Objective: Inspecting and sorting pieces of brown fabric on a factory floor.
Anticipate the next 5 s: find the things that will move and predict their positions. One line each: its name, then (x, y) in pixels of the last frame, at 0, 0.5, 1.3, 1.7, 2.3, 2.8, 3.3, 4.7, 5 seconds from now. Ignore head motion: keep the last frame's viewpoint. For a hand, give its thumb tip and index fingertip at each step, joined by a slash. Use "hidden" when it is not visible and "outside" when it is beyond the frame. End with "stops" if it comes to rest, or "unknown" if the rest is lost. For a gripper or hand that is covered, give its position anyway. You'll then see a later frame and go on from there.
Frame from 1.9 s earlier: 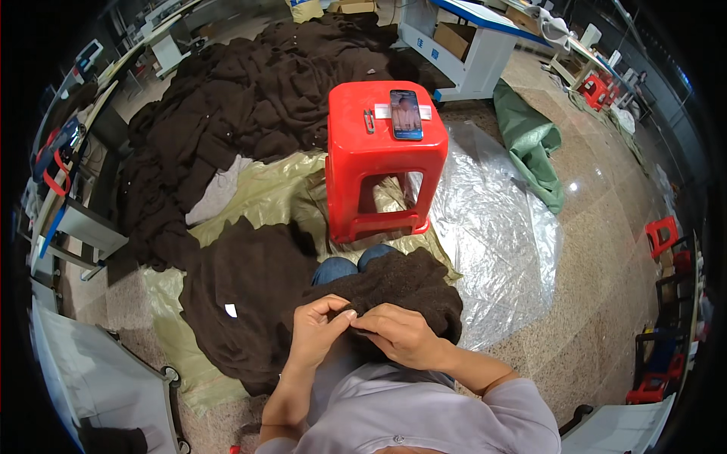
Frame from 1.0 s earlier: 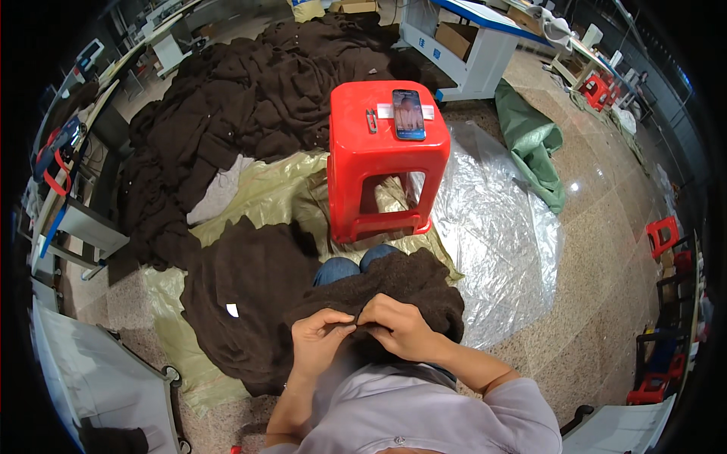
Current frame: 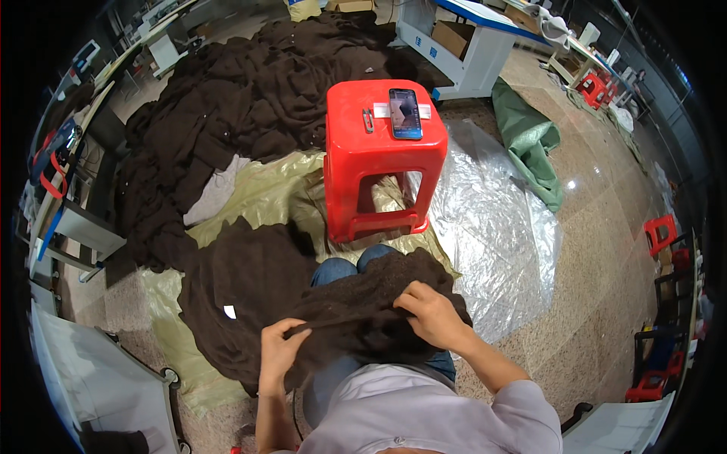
dark brown knit cardigan: (375, 304) (375, 307) (389, 299) (391, 296) (391, 296) (389, 293) (392, 291) (384, 295) (385, 295)
left hand: (309, 332)/(308, 324) (307, 334)/(303, 325) (334, 319)/(336, 309) (341, 330)/(339, 322) (337, 327)/(339, 320) (344, 340)/(345, 333) (346, 327)/(347, 315) (335, 327)/(331, 318) (338, 326)/(333, 315)
right hand: (412, 316)/(400, 305) (434, 308)/(424, 293) (354, 362)/(339, 352) (361, 342)/(352, 327) (356, 334)/(352, 331) (364, 344)/(354, 332) (367, 324)/(365, 315) (393, 338)/(381, 328) (388, 340)/(383, 328)

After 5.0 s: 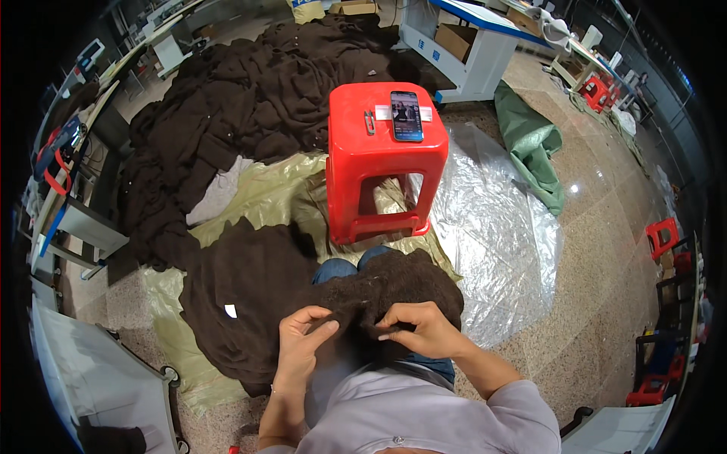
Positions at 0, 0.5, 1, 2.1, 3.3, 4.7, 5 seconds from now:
left hand: (337, 325)/(332, 314) (347, 335)/(345, 325) (337, 318)/(337, 307) (348, 336)/(348, 327) (347, 342)/(346, 332) (346, 336)/(342, 329) (341, 324)/(342, 316)
right hand: (387, 339)/(381, 328) (361, 342)/(360, 332) (350, 348)/(348, 340) (357, 363)/(352, 354) (361, 344)/(356, 331) (360, 345)/(364, 337) (362, 329)/(362, 322)

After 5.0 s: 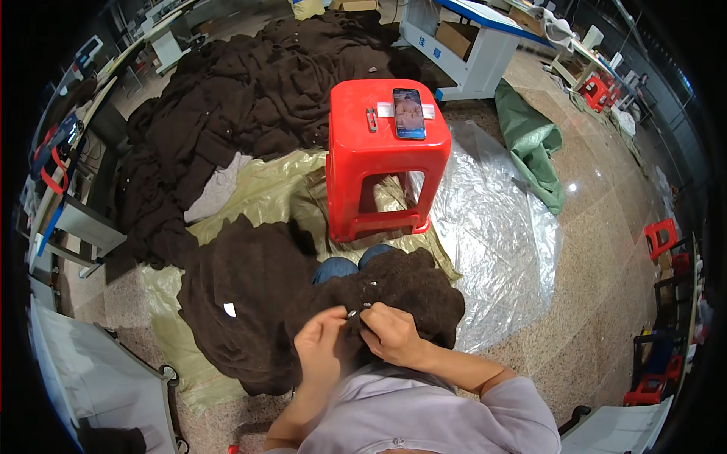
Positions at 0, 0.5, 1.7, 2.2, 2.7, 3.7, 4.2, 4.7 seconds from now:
dark brown knit cardigan: (390, 292) (391, 286) (196, 133) (225, 139) stops
dark brown knit cardigan: (244, 296) (244, 296) (244, 296) (244, 296) (266, 307) (363, 294) (361, 289) (383, 288)
left hand: (343, 324)/(344, 316) (339, 347)/(339, 335) (213, 186)/(207, 180) (263, 343)/(239, 325) (268, 338)/(275, 316) (313, 316)/(301, 296) (317, 333)/(301, 319) (329, 316)/(319, 297)
right hand: (365, 330)/(365, 323) (376, 331)/(355, 297) (384, 295)/(381, 277) (376, 309)/(371, 298) (320, 361)/(306, 321) (453, 236)/(443, 241) (432, 276)/(438, 272) (562, 255)/(560, 249)

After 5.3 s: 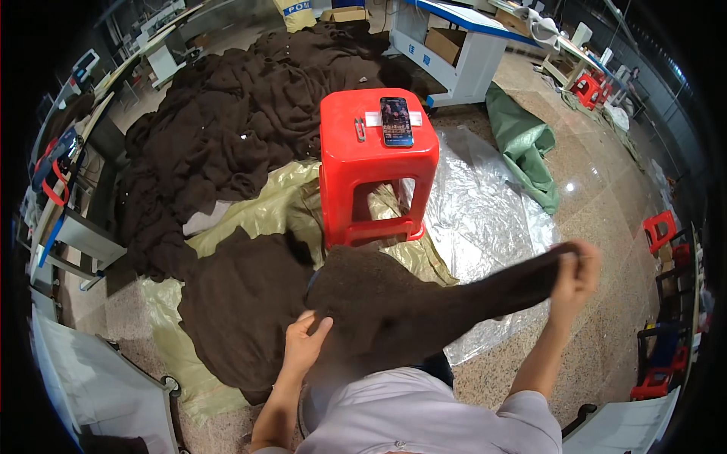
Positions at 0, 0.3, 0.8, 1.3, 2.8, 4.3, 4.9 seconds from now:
dark brown knit cardigan: (386, 312) (379, 307) (373, 298) (371, 297) (364, 293) stops
left hand: (331, 323)/(332, 320) (341, 328)/(339, 326) (332, 336)/(331, 329) (318, 311)/(320, 305) (328, 332)/(324, 324) (335, 346)/(330, 337) (329, 335)/(328, 328)
right hand: (566, 261)/(570, 249) (367, 398)/(359, 395) (356, 349)/(348, 340) (339, 351)/(333, 341) (342, 333)/(335, 319) (335, 340)/(338, 328) (337, 330)/(342, 326)

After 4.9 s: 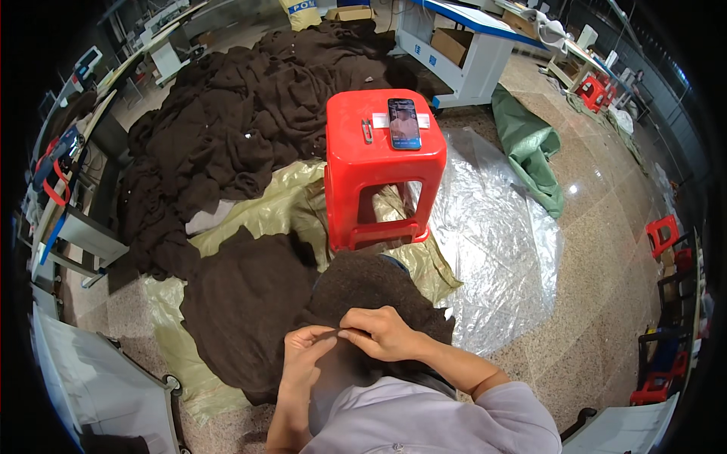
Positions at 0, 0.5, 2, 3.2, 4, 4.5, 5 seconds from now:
dark brown knit cardigan: (375, 296) (373, 296) (371, 314) (373, 300) stops
left hand: (334, 340)/(334, 333) (336, 333)/(334, 325) (297, 312)/(305, 310) (341, 325)/(337, 316) (345, 337)/(339, 329) (345, 343)/(336, 335) (346, 343)/(338, 335)
right hand: (343, 336)/(348, 332) (343, 333)/(347, 329) (417, 292)/(408, 277) (363, 333)/(353, 327) (363, 342)/(360, 333) (362, 348)/(357, 337) (364, 351)/(362, 339)

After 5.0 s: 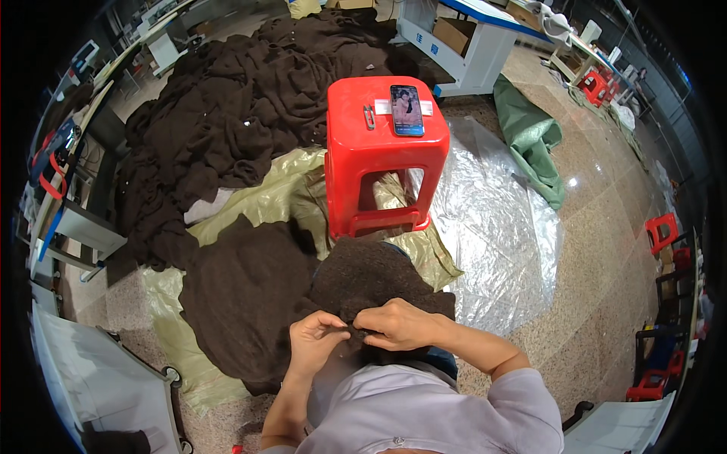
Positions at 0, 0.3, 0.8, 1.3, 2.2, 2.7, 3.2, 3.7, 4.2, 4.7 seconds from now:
dark brown knit cardigan: (373, 288) (373, 289) (374, 288) (376, 288) (362, 298) (360, 295) (369, 302) (376, 287) (368, 295) (373, 288)
left hand: (347, 332)/(340, 324) (346, 328)/(340, 323) (347, 327)/(341, 323) (343, 317)/(337, 311) (349, 311)/(351, 298) (349, 305)/(350, 299) (308, 322)/(306, 314) (355, 326)/(354, 320) (341, 310)/(337, 307) (345, 316)/(343, 308)
right hand: (366, 340)/(365, 328) (361, 343)/(365, 331) (365, 334)/(362, 323) (361, 329)/(362, 320) (371, 313)/(365, 302) (368, 308)/(362, 296) (407, 298)/(397, 283) (363, 326)/(365, 316) (362, 307)/(370, 302) (356, 316)/(360, 310)

